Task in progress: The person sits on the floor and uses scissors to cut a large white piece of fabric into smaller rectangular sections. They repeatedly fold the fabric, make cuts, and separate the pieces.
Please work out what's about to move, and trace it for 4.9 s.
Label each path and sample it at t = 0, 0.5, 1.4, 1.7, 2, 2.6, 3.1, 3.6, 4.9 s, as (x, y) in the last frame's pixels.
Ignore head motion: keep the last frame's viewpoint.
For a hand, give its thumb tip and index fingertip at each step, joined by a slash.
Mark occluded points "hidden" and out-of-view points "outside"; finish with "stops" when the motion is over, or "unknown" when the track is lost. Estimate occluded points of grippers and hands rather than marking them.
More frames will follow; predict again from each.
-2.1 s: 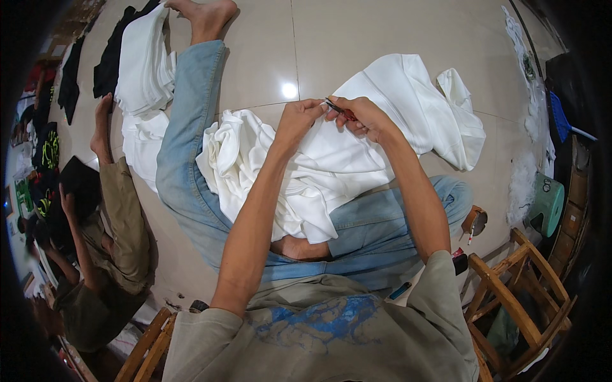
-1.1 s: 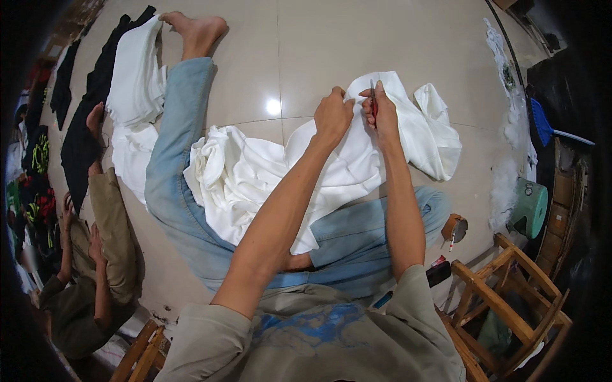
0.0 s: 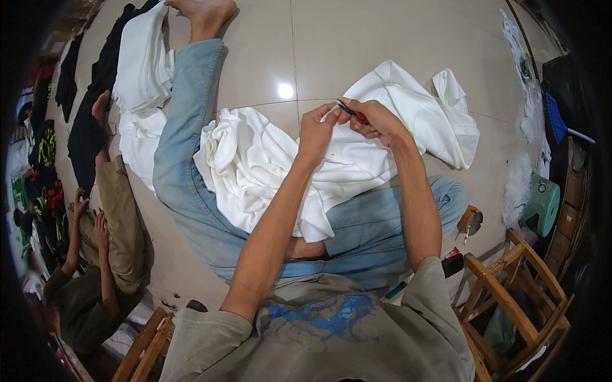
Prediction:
large white fabric: (339, 159) (340, 159) (310, 137) (311, 135) (318, 145) (336, 130) (410, 230) (338, 125) (317, 142)
small red-handled scissors: (353, 113) (373, 101) (400, 116) (441, 106) (520, 71) (514, 57) hidden (428, 41) (324, 85)
left hand: (340, 109)/(344, 109) (339, 110)/(343, 111) (277, 82)/(266, 73) (348, 159)/(332, 117) (297, 193)/(308, 152) (328, 86)/(316, 67) (62, 277)/(54, 240) (272, 101)/(252, 71) (304, 77)/(304, 80)
right hand: (346, 98)/(345, 123) (364, 80)/(357, 100) (383, 120)/(399, 104) (432, 100)/(436, 100) (513, 64)/(512, 64) (503, 57)/(506, 46) unknown

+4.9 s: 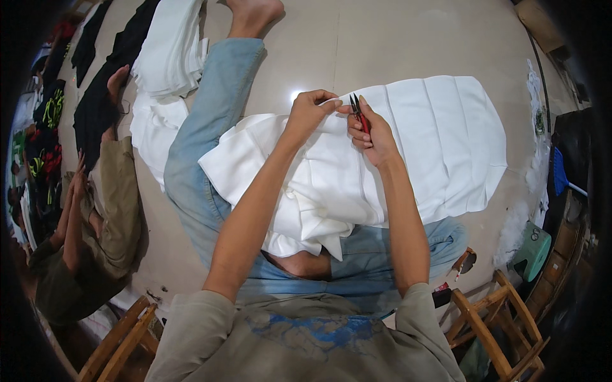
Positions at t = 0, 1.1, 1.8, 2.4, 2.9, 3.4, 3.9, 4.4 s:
large white fabric: (339, 167) (341, 167) (365, 166) (363, 166) stops
small red-handled scissors: (360, 114) (349, 114) (409, 111) (389, 108) (389, 109) (390, 109) (388, 107) (385, 106)
left hand: (340, 101)/(337, 102) (336, 106)/(339, 107) (393, 92)/(381, 87) (375, 94)/(375, 94) (375, 94)/(374, 95) (373, 93)/(374, 93) (374, 94)/(375, 94) (376, 98)/(376, 99)
right hand: (364, 97)/(342, 112) (345, 98)/(337, 117) (412, 96)/(391, 106) (387, 93)/(376, 112) (388, 94)/(377, 113) (388, 95)/(378, 114) (387, 92)/(376, 111) (382, 91)/(380, 109)

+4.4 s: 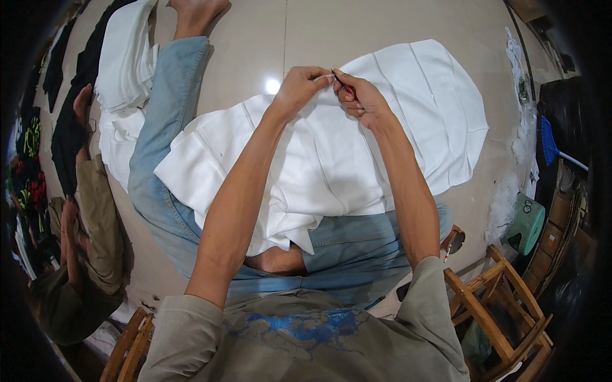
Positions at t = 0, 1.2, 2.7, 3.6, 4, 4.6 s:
large white fabric: (323, 153) (326, 146) (311, 150) (306, 151) (306, 151) (316, 146)
small red-handled scissors: (343, 85) (397, 122) (359, 118) (330, 111) (336, 120) (348, 113)
left hand: (333, 77)/(334, 79) (314, 61)/(306, 45) (316, 108)/(314, 107) (319, 102)/(317, 108) (320, 102)/(317, 109) (473, 211)/(485, 195)
right hand: (339, 70)/(337, 89) (393, 114)/(396, 119) (351, 116)/(354, 124) (328, 112)/(339, 118) (332, 122)/(342, 125) (344, 111)/(349, 119)

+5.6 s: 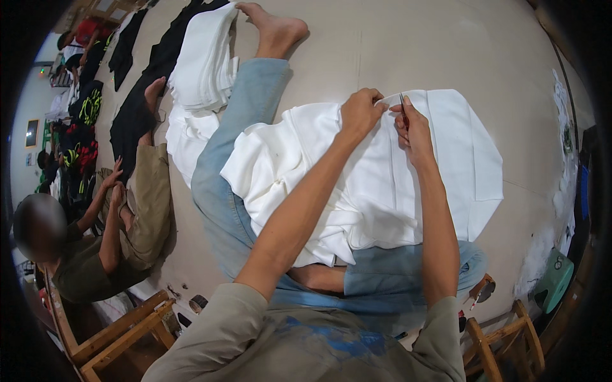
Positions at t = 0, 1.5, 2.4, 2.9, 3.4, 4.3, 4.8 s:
small red-handled scissors: (404, 112) (393, 110) (389, 110) (435, 116) (428, 105) (428, 104) (493, 134)
left hand: (389, 106)/(379, 101) (378, 103)/(375, 99) (377, 103)/(376, 105) (409, 101)/(398, 93) (415, 95)/(413, 91) (417, 98)/(414, 95) (450, 132)/(446, 99)
right hand: (408, 99)/(394, 112) (392, 97)/(384, 115) (386, 97)/(382, 114) (438, 102)/(420, 111) (430, 94)/(420, 109) (426, 92)/(422, 107) (480, 127)/(492, 138)

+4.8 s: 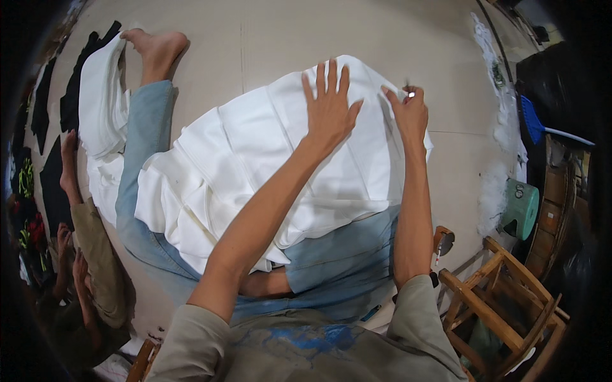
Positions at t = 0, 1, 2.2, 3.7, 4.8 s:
large white fabric: (282, 162) (254, 201) (265, 187) (279, 180) (268, 183)
small red-handled scissors: (408, 91) (394, 150) (362, 148) (333, 115) (342, 171)
left hand: (357, 101)/(345, 68) (291, 183)/(268, 146) (297, 154)/(290, 125) (317, 103)/(315, 100) (231, 227)/(187, 211)
right hand: (391, 87)/(408, 95) (378, 147)/(386, 150) (364, 149)/(368, 136) (330, 101)/(323, 119) (327, 180)/(341, 155)

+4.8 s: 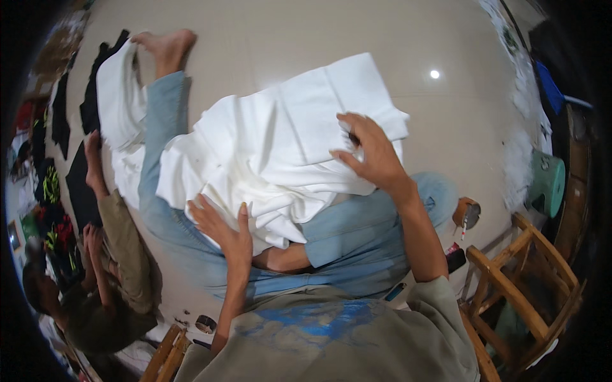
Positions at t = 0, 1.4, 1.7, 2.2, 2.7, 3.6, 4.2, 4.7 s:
large white fabric: (277, 153) (289, 52) (309, 54) (273, 79) (262, 101) (256, 117) stops
small red-handled scissors: (352, 138) (443, 126) (469, 127) (346, 155) (343, 153) (333, 180) (318, 189) (319, 190)
left hand: (247, 202)/(205, 189) (211, 116)/(211, 94) (310, 120)/(309, 85) (224, 115)/(237, 92) (292, 180)/(290, 167) (293, 193)/(291, 189) stops
right hand: (337, 147)/(349, 122) (430, 117)/(429, 121) (458, 121)/(455, 126) (350, 161)/(352, 163) (329, 159)/(342, 168) (326, 165)/(327, 186) (304, 176)/(308, 194) (305, 178)/(310, 195)

